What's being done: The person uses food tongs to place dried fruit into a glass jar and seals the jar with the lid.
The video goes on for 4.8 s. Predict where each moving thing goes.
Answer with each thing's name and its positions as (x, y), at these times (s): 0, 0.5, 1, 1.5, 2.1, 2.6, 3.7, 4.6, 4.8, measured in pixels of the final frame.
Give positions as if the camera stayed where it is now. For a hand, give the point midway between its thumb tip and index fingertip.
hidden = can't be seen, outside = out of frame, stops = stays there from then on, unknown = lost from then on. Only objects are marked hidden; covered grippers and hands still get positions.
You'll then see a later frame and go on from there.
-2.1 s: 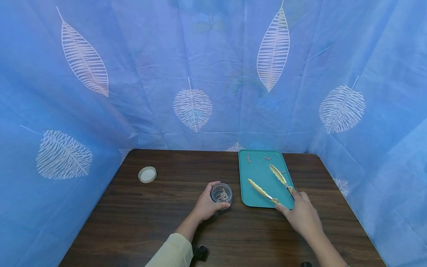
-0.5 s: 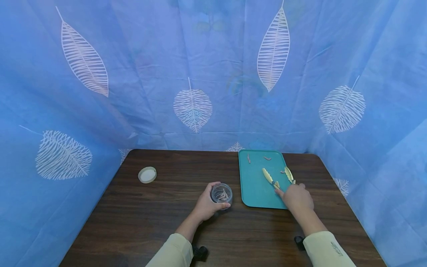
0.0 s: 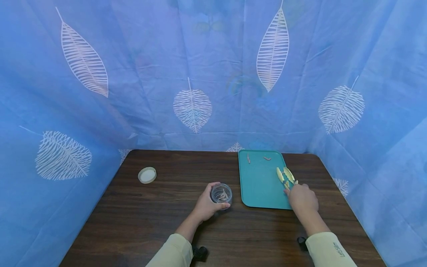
yellow-tipped metal tongs: (290, 183) (293, 185) (294, 184) (287, 183) (270, 183) (255, 192) (240, 205) (247, 203) (246, 202)
dried fruit strip: (283, 173) (283, 172) (284, 170) (275, 167) (256, 164) (239, 171) (221, 185) hidden hidden
right hand: (297, 194) (301, 195) (301, 196) (294, 191) (278, 190) (263, 198) (249, 213) (254, 209) (254, 207)

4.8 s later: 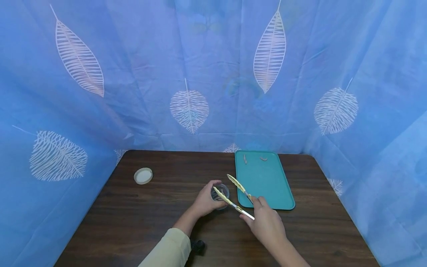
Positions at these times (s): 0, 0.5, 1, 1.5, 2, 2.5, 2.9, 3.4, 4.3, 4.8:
yellow-tipped metal tongs: (243, 202) (249, 192) (260, 176) (260, 175) (256, 175) (256, 175) (259, 176) (260, 181) (251, 192) (245, 204)
dried fruit strip: (245, 159) (245, 159) (245, 159) (245, 159) (245, 159) (244, 158) (246, 157) (246, 159) (231, 165) (222, 174)
right hand: (251, 208) (256, 194) (267, 180) (267, 178) (263, 180) (262, 180) (264, 181) (266, 186) (257, 198) (251, 209)

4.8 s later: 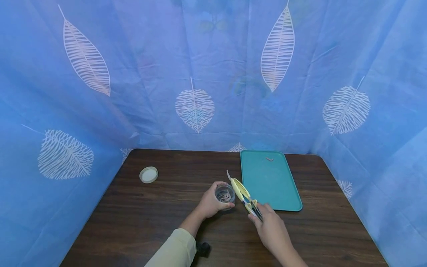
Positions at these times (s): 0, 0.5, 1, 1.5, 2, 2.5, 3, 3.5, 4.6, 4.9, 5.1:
yellow-tipped metal tongs: (251, 205) (251, 214) (251, 214) (250, 216) (250, 217) (250, 215) (267, 200) (280, 185) (281, 171) stops
dried fruit strip: (228, 174) (225, 182) (226, 187) (226, 188) (226, 188) hidden hidden hidden hidden hidden hidden
right hand: (257, 210) (257, 220) (260, 221) (259, 223) (258, 223) (260, 220) (276, 206) (287, 189) (289, 174) stops

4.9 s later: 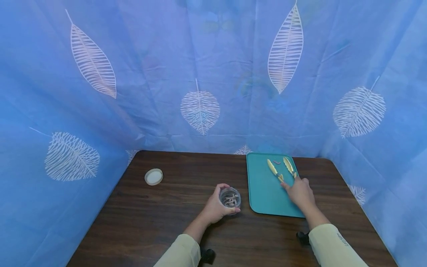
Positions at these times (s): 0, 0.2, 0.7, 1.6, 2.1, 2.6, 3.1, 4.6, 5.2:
yellow-tipped metal tongs: (288, 176) (288, 176) (288, 176) (291, 179) (291, 182) (284, 188) (269, 199) (262, 218) (301, 212)
curved dried fruit strip: (278, 162) (278, 162) (277, 163) (280, 165) (278, 167) (270, 169) (252, 175) hidden hidden
right hand: (296, 179) (296, 181) (295, 180) (299, 184) (298, 187) (290, 193) (276, 204) (269, 221) (309, 217)

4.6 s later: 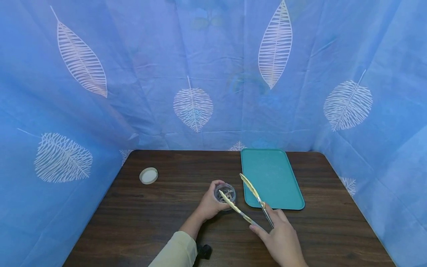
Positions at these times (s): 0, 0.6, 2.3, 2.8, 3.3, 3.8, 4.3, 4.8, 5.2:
yellow-tipped metal tongs: (256, 212) (293, 204) hidden hidden (339, 230) stops
right hand: (263, 215) (302, 210) unknown

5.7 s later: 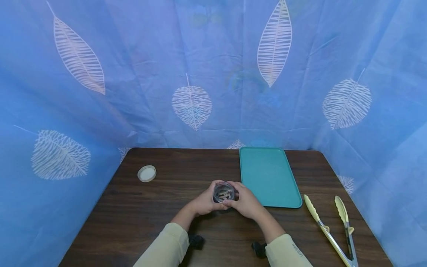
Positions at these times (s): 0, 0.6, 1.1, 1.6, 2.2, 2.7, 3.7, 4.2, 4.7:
round white jar lid: (147, 174) (147, 174) (147, 174) (147, 174) (147, 173) (149, 172) (153, 173) (163, 179) (173, 187)
left hand: (231, 193) (228, 194) (217, 195) (176, 184) (153, 172) (152, 173) (156, 173) (167, 179) (179, 186)

